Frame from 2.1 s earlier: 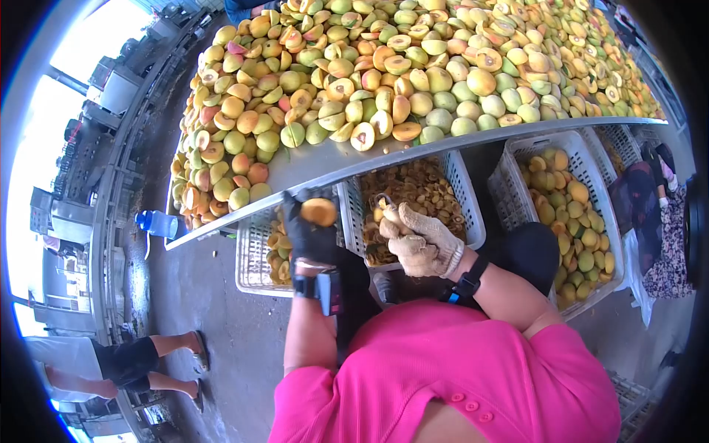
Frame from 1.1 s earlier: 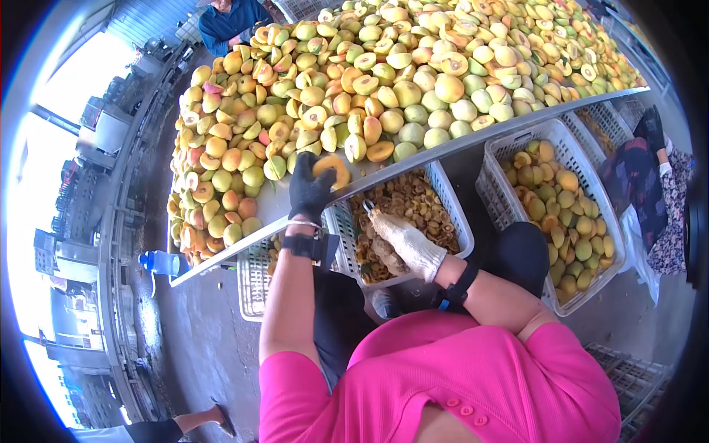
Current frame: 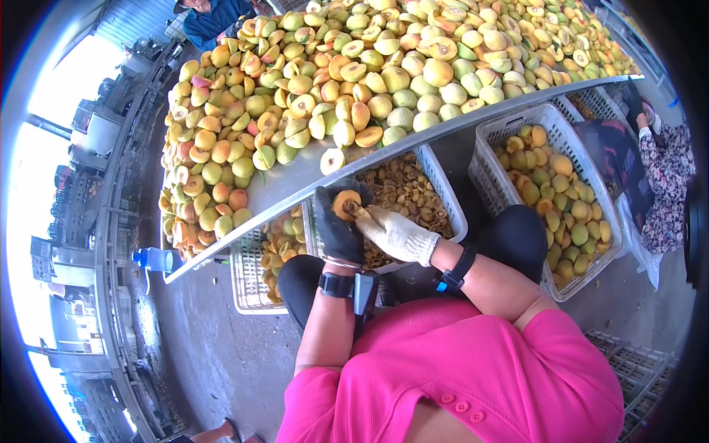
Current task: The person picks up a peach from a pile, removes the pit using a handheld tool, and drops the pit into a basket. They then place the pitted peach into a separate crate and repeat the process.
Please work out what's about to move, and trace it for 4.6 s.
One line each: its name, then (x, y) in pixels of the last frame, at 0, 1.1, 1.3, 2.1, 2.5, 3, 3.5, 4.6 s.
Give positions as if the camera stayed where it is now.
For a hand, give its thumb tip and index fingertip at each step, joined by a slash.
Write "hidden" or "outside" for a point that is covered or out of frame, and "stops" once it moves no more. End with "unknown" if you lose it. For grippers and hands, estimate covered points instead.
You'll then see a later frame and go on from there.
metal pitting tool: (354, 208) (360, 223) (362, 212) hidden hidden (365, 203) stops
orange peach half: (347, 204) (352, 209) (364, 197) (367, 217) (325, 204) hidden hidden hidden
yellow peach half: (332, 161) (332, 161) (332, 161) (332, 161) (332, 161) (332, 161) (327, 144) (356, 197)
left hand: (333, 191)/(348, 184) (338, 187)/(361, 202) (336, 198)/(340, 182) (326, 191)/(340, 212) (307, 194)/(316, 190) (302, 179)/(288, 170) (323, 142)/(322, 132) (351, 192)/(355, 179)
right hand: (358, 222)/(364, 223) (362, 239)/(363, 238) (363, 216)/(362, 240) (363, 236)/(374, 259) (368, 219)/(374, 238) (373, 206)/(370, 229) (372, 202)/(365, 220) (369, 212)/(369, 211)

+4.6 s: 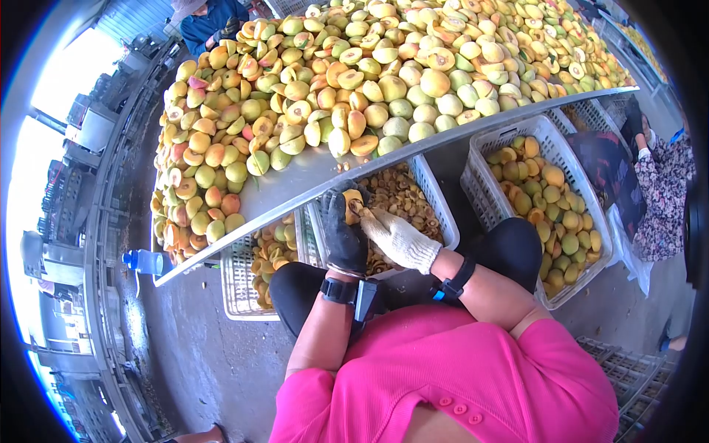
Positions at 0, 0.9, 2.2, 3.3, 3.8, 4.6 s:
yellow peach half: (351, 206) (348, 210) (351, 213) (345, 226) (341, 228) hidden
left hand: (347, 201)/(350, 188) (327, 193)/(352, 193) (333, 201)/(350, 195) (331, 199)/(350, 208) (334, 186)/(357, 192) (275, 140)/(263, 125)
right hand: (364, 221)/(363, 220) (361, 228)/(360, 226) (363, 232)/(370, 227) (351, 246)/(352, 272) (358, 250)/(381, 270) (341, 244)/(348, 266)

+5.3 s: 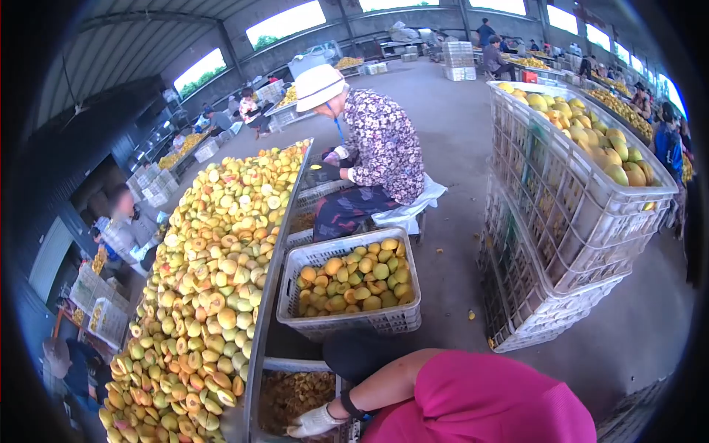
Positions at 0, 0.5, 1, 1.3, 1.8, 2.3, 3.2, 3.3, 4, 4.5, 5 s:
metal pitting tool: hidden (260, 434) (266, 439) outside outside outside outside outside (259, 431) stops
pale green peach half: hidden outside outside outside outside outside outside outside outside outside (234, 442)
left hand: (191, 424)/(189, 418) (257, 434)/(233, 434) outside/(243, 438) (262, 442)/(247, 441) outside outside (250, 440)/(263, 433) (248, 442)/(263, 435) outside outside outside/(221, 438)
right hand: (286, 431)/(305, 436) (272, 441)/(281, 437) outside/(277, 440) outside outside outside outside outside (265, 426)/(277, 438) (267, 432)/(281, 441) (270, 434)/(277, 438)

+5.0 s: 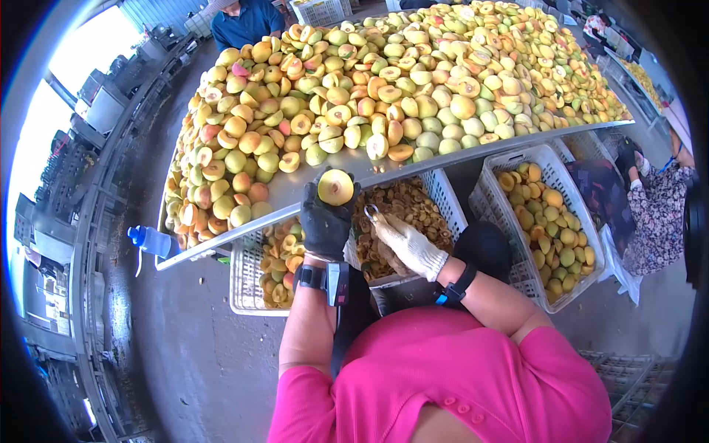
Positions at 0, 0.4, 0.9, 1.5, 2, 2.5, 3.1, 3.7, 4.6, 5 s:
metal pitting tool: (371, 210) (367, 209) (367, 221) (369, 229) (369, 238) (365, 254) (366, 260) (357, 262) (354, 197) (352, 196)
pale green peach half: (335, 187) (358, 209) (358, 218) (363, 223) (364, 228) (370, 242) (371, 248) (358, 252) hidden hidden
left hand: (321, 183)/(330, 170) (367, 210)/(353, 187) (356, 213)/(353, 202) (350, 213)/(356, 204) (344, 214)/(357, 206) (359, 211)/(376, 226) (361, 219)/(374, 232) (338, 221)/(363, 236) (288, 170)/(271, 165) (303, 168)/(286, 160)
right hand: (378, 224)/(372, 231) (374, 224)/(377, 228) (375, 245)/(366, 229) (372, 247)/(367, 245) (373, 251)/(370, 267) (373, 258)/(374, 280) (368, 262)/(377, 284) (368, 263)/(371, 287) (362, 204)/(357, 221) (359, 205)/(357, 222)

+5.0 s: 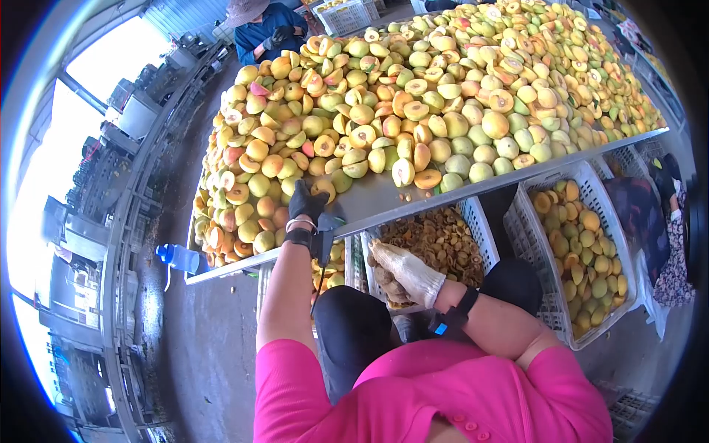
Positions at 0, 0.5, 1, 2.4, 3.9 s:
metal pitting tool: (370, 237) (381, 231) (386, 244) (359, 269) (414, 243)
yellow-orange peach half: (322, 189) (350, 216) (373, 249) (349, 267) hidden
left hand: (326, 193)/(310, 184) (345, 219)/(343, 201) (365, 243)/(370, 226) (328, 250)/(349, 245) (297, 242)/(299, 235)
right hand: (376, 247)/(374, 264) (389, 244)/(383, 255) (393, 257)/(394, 259) (359, 283)/(367, 279) (420, 247)/(412, 264)

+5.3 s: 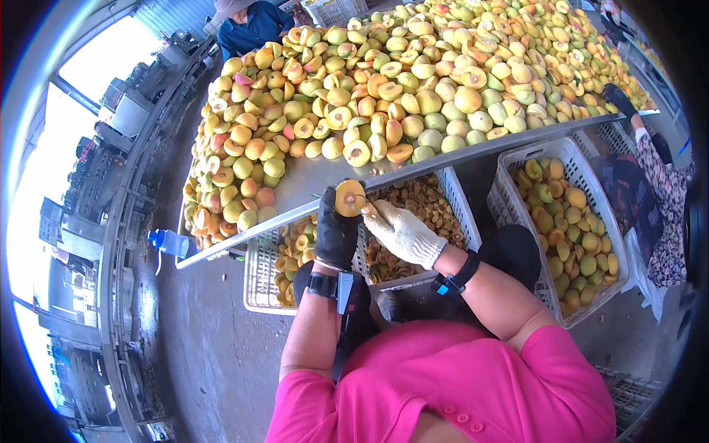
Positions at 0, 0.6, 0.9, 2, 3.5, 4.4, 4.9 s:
metal pitting tool: (361, 204) (362, 225) (361, 238) (354, 240) (350, 251) (340, 257) (340, 257)
green-skinned peach half: (350, 198) (356, 220) (353, 231) (358, 229) (353, 239) (347, 246) (342, 248)
left hand: (337, 198)/(343, 186) (340, 202)/(356, 201) (351, 214)/(356, 204) (334, 202)/(362, 212) (334, 212)/(364, 229) (322, 220)/(352, 229) (314, 221)/(345, 224)
right hand: (368, 227)/(365, 214) (370, 240)/(376, 233) (366, 247)/(375, 238) (366, 241)/(372, 264) (359, 252)/(363, 273) (352, 260)/(359, 281) (352, 261)/(354, 281)

